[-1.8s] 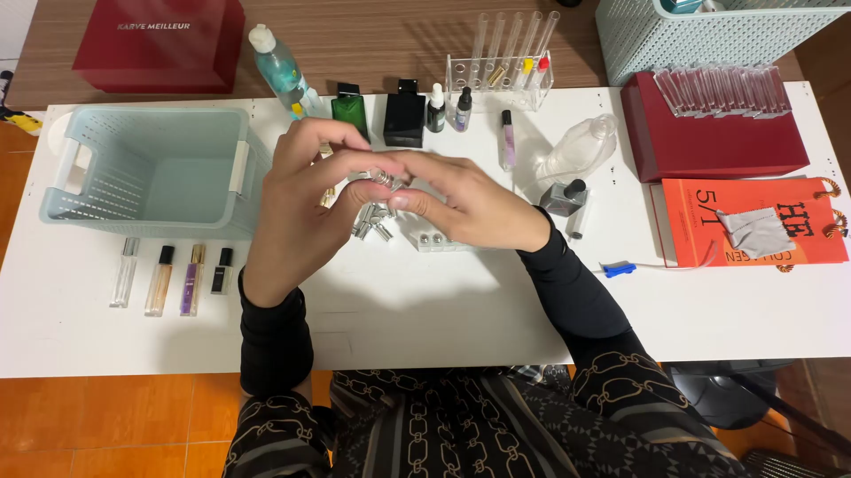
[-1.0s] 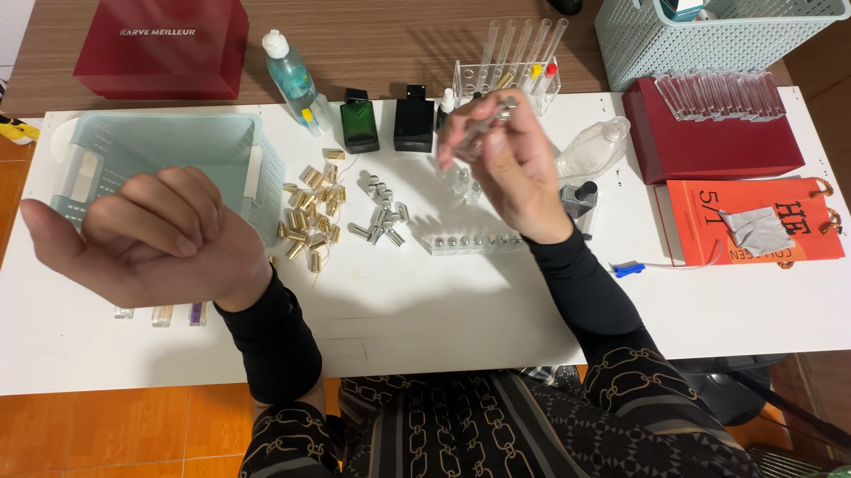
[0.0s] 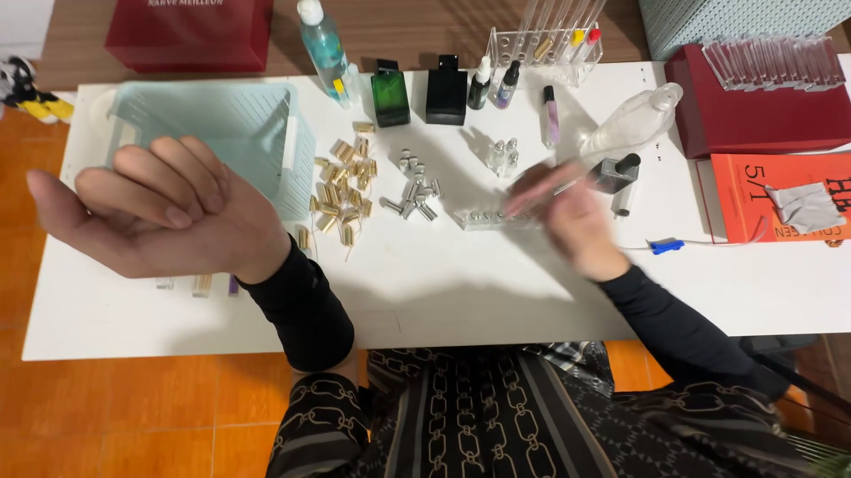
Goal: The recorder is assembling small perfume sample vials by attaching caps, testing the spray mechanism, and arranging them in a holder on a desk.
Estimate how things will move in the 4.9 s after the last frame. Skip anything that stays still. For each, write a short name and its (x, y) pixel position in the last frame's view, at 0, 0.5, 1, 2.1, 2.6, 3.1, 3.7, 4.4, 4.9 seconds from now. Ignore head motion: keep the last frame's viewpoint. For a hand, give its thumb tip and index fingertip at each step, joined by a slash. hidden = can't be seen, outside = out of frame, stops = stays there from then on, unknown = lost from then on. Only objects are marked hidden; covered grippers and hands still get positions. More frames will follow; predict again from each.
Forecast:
clear glass spray vial: (552, 194) (529, 136) hidden hidden hidden hidden hidden hidden hidden
left hand: (45, 207)/(155, 224) (31, 204)/(148, 225) (130, 153)/(200, 107) outside/(130, 213) outside/(58, 224) (184, 51)/(219, 76) (337, 61)/(299, 117) (6, 126)/(184, 181) (44, 99)/(186, 160)
right hand: (563, 202)/(543, 198) (548, 111)/(520, 93) (497, 145)/(502, 104) (467, 154)/(489, 129) (479, 126)/(492, 105) (483, 137)/(501, 114) (494, 137)/(516, 110) (498, 117)/(516, 95) (492, 123)/(509, 110)

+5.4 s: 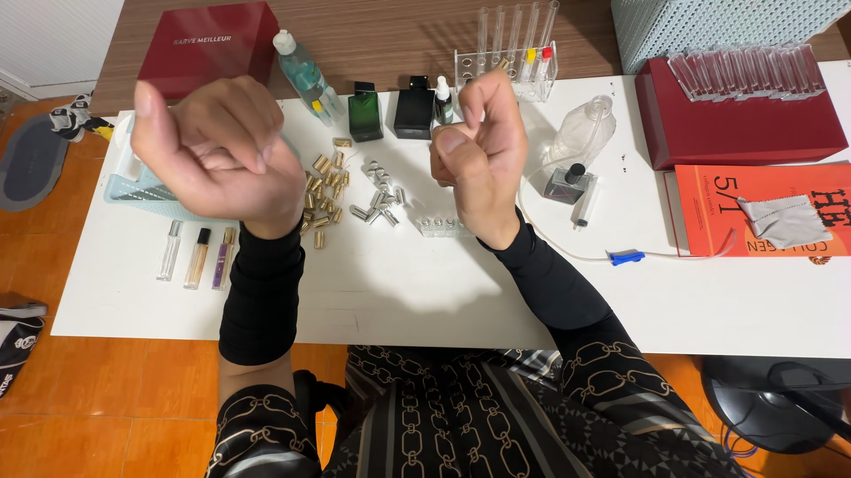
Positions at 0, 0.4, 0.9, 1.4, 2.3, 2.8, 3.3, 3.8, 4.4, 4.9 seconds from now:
clear glass spray vial: hidden hidden (392, 161) (368, 190) (414, 229) (419, 244) stops
clear glass spray vial: hidden hidden hidden hidden (452, 184) (452, 184) (452, 184) (452, 184) (452, 184) (477, 190)
left hand: (140, 121)/(237, 157) (357, 89)/(348, 107) (432, 180)/(410, 153) (374, 216)/(365, 200) (423, 251)/(422, 234) (400, 234)/(396, 204) (406, 220)/(417, 197) (406, 220)/(413, 196) (384, 218)/(388, 195) (371, 219)/(375, 198)
right hand: (455, 134)/(476, 119) (478, 120)/(500, 98) (433, 140)/(420, 89) (676, 98)/(570, 41) (733, 162)/(673, 149) (792, 142)/(716, 135) (797, 127)/(677, 111) (760, 117)/(676, 67) (494, 187)/(495, 160) (481, 204)/(504, 195)

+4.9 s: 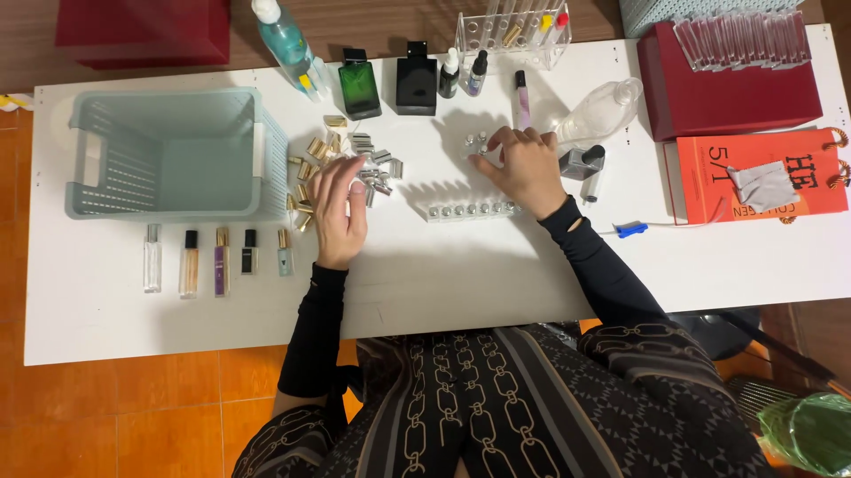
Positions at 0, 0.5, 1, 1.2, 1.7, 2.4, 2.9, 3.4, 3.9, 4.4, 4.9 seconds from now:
clear glass spray vial: (484, 151) (518, 150) (616, 63) (650, 46) (662, 26) (549, 184) (568, 190) (584, 187) (573, 211) (597, 202) (593, 201)
left hand: (357, 184)/(361, 160) (352, 184)/(357, 163) (345, 185)/(353, 164) (343, 187)/(350, 169) (343, 189)/(351, 170) (98, 198)/(199, 231) (165, 129)/(241, 168) (449, 87)/(391, 110) (392, 41)/(386, 108) (256, 75)/(247, 16) (201, 62)/(296, 145)
right hand: (472, 162)/(495, 151) (507, 156)/(523, 144) (613, 55)/(600, 39) (637, 54)/(605, 38) (628, 59)/(591, 46) (565, 185)/(545, 181) (579, 170)/(552, 161) (595, 123)/(612, 104) (566, 161)/(574, 124) (595, 154)/(594, 113) (579, 151)/(576, 121)

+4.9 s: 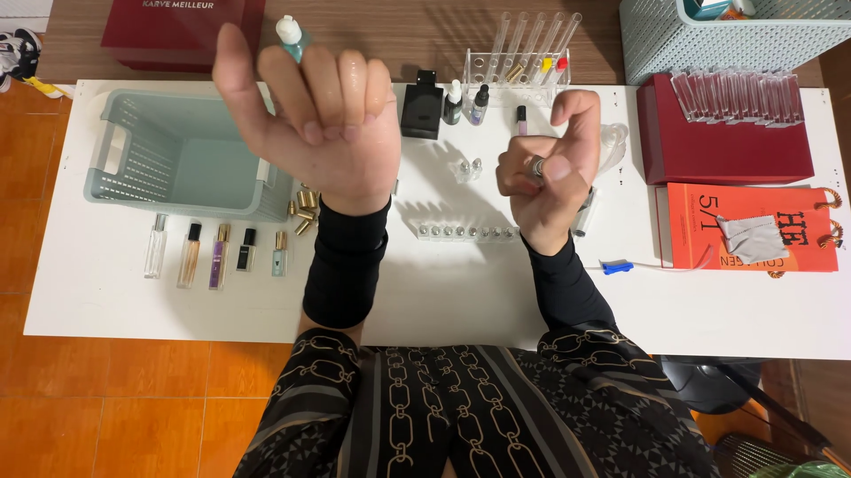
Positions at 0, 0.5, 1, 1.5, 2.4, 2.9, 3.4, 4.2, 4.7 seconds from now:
clear glass spray vial: (535, 167) (540, 164) (533, 161) (528, 186) (498, 174) (481, 166) (393, 205) (400, 220) (408, 215)
left hand: (230, 46)/(302, 126) (344, 76)/(363, 121) (461, 62)/(412, 92) (422, 98)/(415, 108) (302, 86)/(355, 111) (483, 191)/(480, 154) (398, 230)/(385, 214) (406, 242)/(395, 227) (407, 236)/(399, 218)
right hand: (554, 156)/(556, 133) (559, 153)/(571, 125) (543, 144)/(583, 123) (509, 179)/(550, 156) (521, 155)/(541, 143) (516, 161)/(497, 88) (707, 166)/(620, 109) (693, 192)/(612, 142) (708, 176)/(658, 164)

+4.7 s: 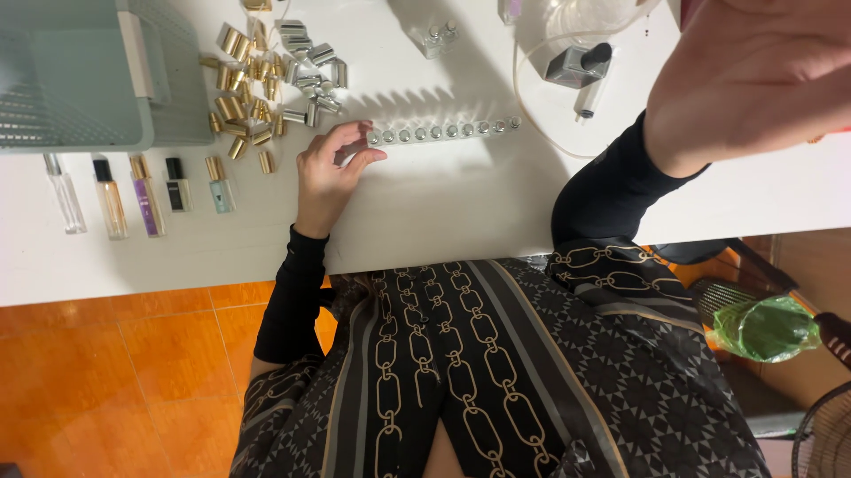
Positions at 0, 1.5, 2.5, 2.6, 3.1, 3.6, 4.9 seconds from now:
clear glass spray vial: (374, 139) (354, 165) stops
clear glass spray vial: (448, 33) (448, 33) outside outside outside outside (567, 63)
left hand: (379, 151)/(366, 127) (325, 171)/(300, 132) (269, 171)/(260, 146) (268, 169)/(262, 144) (239, 176)/(232, 149) (232, 176)/(261, 185) outside
right hand: outside/(779, 41) (542, 134)/(554, 76) (519, 14)/outside outside outside outside (628, 11)/outside

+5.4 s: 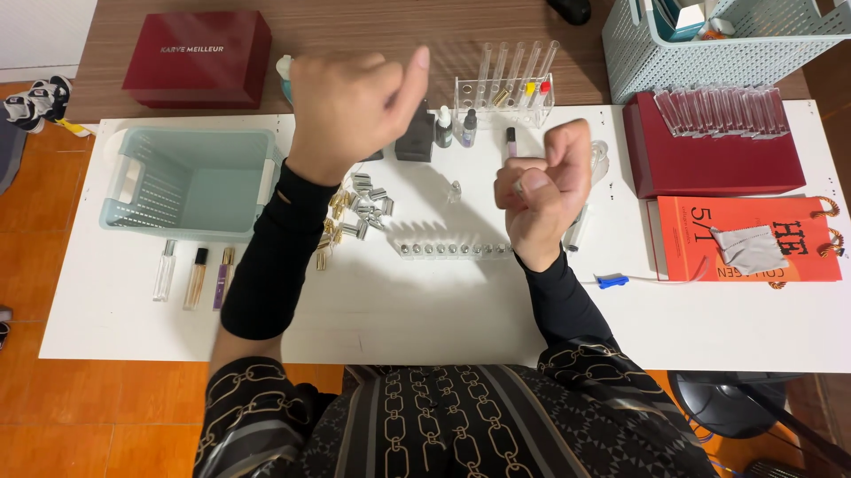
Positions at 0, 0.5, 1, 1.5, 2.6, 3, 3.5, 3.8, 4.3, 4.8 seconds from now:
clear glass spray vial: (520, 186) (497, 202) hidden hidden hidden hidden (445, 194) (381, 204) (355, 248) (373, 259)
left hand: (426, 57)/(377, 107) (269, 104)/(348, 154) (254, 110)/(334, 168) (246, 113)/(326, 166) (383, 66)/(372, 113) (434, 85)/(398, 118) (459, 210)/(459, 175) (387, 220)/(381, 188) (360, 253)/(358, 240) (377, 265)/(376, 249)
right hand: (532, 171)/(549, 155) (504, 192)/(522, 177) (492, 190)/(510, 179) (482, 204)/(500, 192) (471, 200)/(493, 185) (476, 202)/(498, 183) (470, 180)/(459, 133) (495, 163)/(463, 128) (621, 176)/(550, 139) (599, 167)/(530, 153)

